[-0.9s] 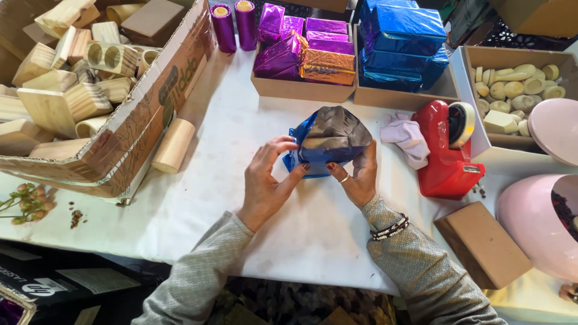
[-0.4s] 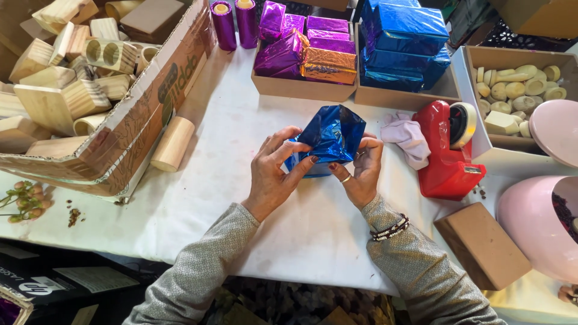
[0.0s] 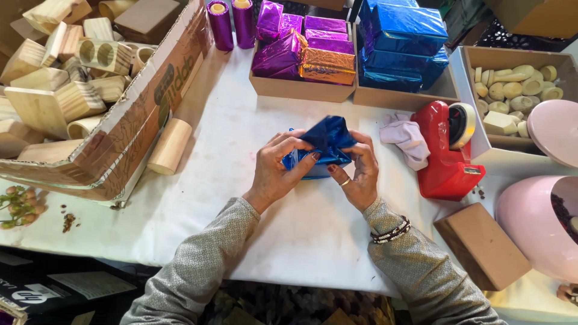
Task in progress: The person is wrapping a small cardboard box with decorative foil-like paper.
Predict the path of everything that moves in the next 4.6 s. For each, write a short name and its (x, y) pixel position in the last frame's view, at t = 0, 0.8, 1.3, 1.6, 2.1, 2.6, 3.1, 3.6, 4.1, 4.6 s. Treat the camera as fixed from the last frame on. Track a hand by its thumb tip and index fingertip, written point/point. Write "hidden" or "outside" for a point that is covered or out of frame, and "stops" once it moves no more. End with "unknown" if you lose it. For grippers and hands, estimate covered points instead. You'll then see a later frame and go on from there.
left hand: (314, 156)/(308, 149) (315, 152)/(304, 125) (311, 154)/(276, 120) (311, 156)/(293, 138) (312, 154)/(304, 142) (314, 150)/(308, 132) (316, 146)/(304, 113) (319, 149)/(318, 128) (314, 150)/(303, 136) (317, 149)/(311, 142)
right hand: (329, 168)/(345, 148) (337, 152)/(353, 130) (342, 152)/(352, 136) (342, 152)/(350, 138) (341, 153)/(348, 140) (342, 154)/(348, 140) (336, 155)/(340, 143) (337, 154)/(340, 143) (339, 155)/(351, 134) (337, 158)/(345, 141)

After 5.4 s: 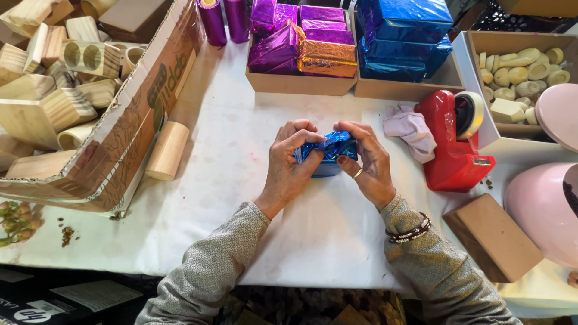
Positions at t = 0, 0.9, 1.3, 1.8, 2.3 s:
left hand: (319, 153)/(321, 142) (320, 161)/(328, 148) (314, 157)/(325, 151) stops
right hand: (338, 157)/(347, 121) (334, 156)/(336, 140) (339, 154)/(334, 146) (338, 158)/(334, 144) (331, 151)/(337, 142)

